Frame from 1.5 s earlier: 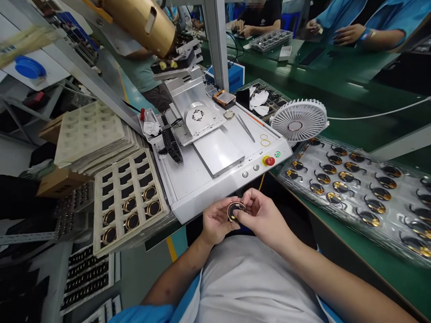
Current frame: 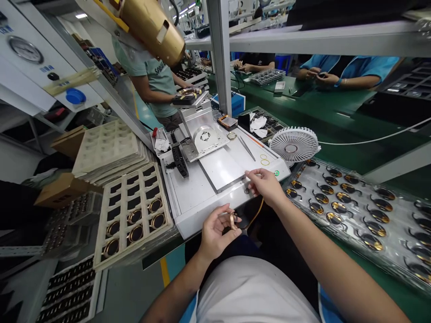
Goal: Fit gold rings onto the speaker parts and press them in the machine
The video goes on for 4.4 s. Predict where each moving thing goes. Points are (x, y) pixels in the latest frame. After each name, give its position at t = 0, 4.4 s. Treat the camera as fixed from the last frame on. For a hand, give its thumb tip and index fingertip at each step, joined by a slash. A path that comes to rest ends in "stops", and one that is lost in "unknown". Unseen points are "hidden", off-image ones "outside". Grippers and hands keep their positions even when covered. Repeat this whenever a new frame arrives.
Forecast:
left hand: (240, 232)/(230, 207) (154, 212)/(152, 221)

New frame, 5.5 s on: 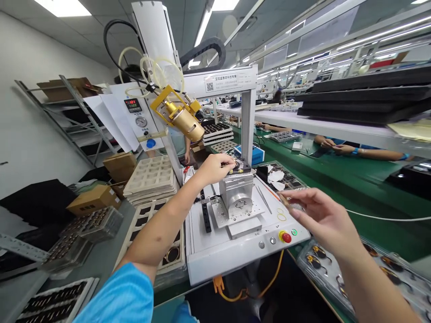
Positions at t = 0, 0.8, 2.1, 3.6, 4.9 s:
gold ring: (285, 201) (287, 257) (255, 288) (255, 304) (272, 306)
black round speaker part: hidden hidden hidden (266, 280) (266, 246)
left hand: (232, 166)/(235, 169) (237, 256)/(239, 244) (262, 296)/(259, 279) (251, 309)/(259, 271) outside/(268, 270)
right hand: (290, 209)/(290, 198) (287, 258)/(289, 230) (326, 228)/(330, 224) (267, 276)/(266, 285) (265, 251)/(261, 253)

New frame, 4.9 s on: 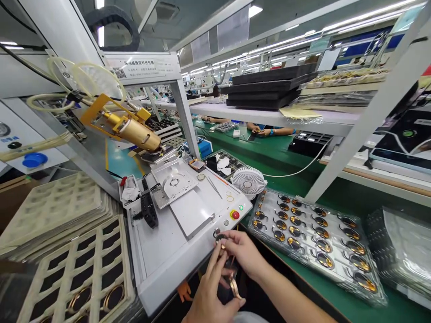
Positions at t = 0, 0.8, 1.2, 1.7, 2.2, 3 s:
gold ring: (234, 287) (220, 284) (207, 271) (210, 282) (210, 283) (201, 266)
black round speaker part: (220, 236) (223, 251) (219, 266) (211, 281) (211, 282) (200, 264)
left hand: (237, 302)/(226, 257) (225, 301)/(225, 266) (207, 290)/(205, 262) (215, 305)/(204, 270) (215, 306)/(204, 270) (202, 275)/(198, 257)
right hand: (217, 243)/(216, 244) (218, 256)/(218, 255) (215, 267)/(225, 268) (208, 285)/(219, 273) (208, 286)/(215, 269) (204, 241)/(213, 242)

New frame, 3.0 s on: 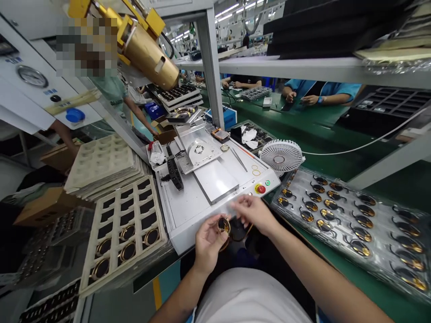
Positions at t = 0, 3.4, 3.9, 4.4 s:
left hand: (225, 234)/(221, 219) (208, 237)/(207, 230) (128, 247)/(134, 239) (128, 232)/(127, 243)

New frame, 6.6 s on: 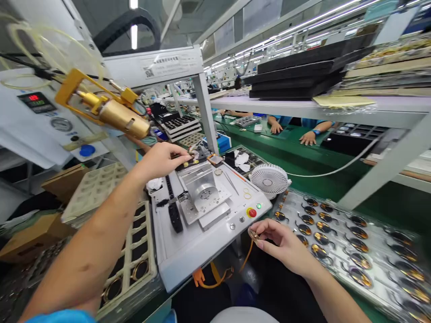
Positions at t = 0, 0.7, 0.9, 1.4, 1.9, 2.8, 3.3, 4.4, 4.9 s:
gold ring: (253, 234) (262, 237) (262, 236) (255, 232) (257, 230) (242, 271) (244, 275) (232, 285) (217, 286)
black round speaker part: (310, 201) (310, 201) (310, 201) (310, 201) (310, 201) hidden hidden (238, 255) (218, 251)
left hand: (191, 157)/(188, 161) (199, 184)/(190, 156) (201, 184)/(191, 156) (201, 182)/(191, 158) (222, 270)/(223, 250) (245, 278)/(241, 258) (247, 286)/(244, 265) (228, 287)/(236, 259) (216, 300)/(215, 254)
right hand: (254, 240)/(257, 238) (259, 239)/(262, 210) (257, 238)/(260, 208) (255, 236)/(256, 206) (256, 238)/(254, 211) (295, 205)/(295, 205) unknown

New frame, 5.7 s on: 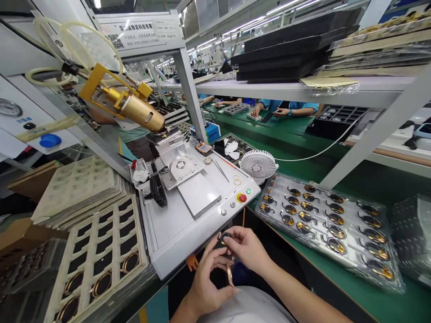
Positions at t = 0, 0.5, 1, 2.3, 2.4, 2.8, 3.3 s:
gold ring: (230, 275) (230, 271) (217, 247) (221, 254) stops
black round speaker part: (224, 238) (232, 238) (234, 240) (221, 250) (221, 250) stops
left hand: (238, 290)/(225, 250) (229, 283)/(225, 247) (217, 262)/(212, 238) (226, 274)/(214, 243) (226, 274)/(214, 243) (231, 267)/(217, 241) (232, 267)/(220, 235)
right hand: (220, 237)/(221, 241) (225, 247)/(226, 244) (229, 242)/(235, 245) (216, 254)/(228, 242) (215, 254)/(227, 244) (219, 250)/(232, 253) (233, 199)/(240, 204)

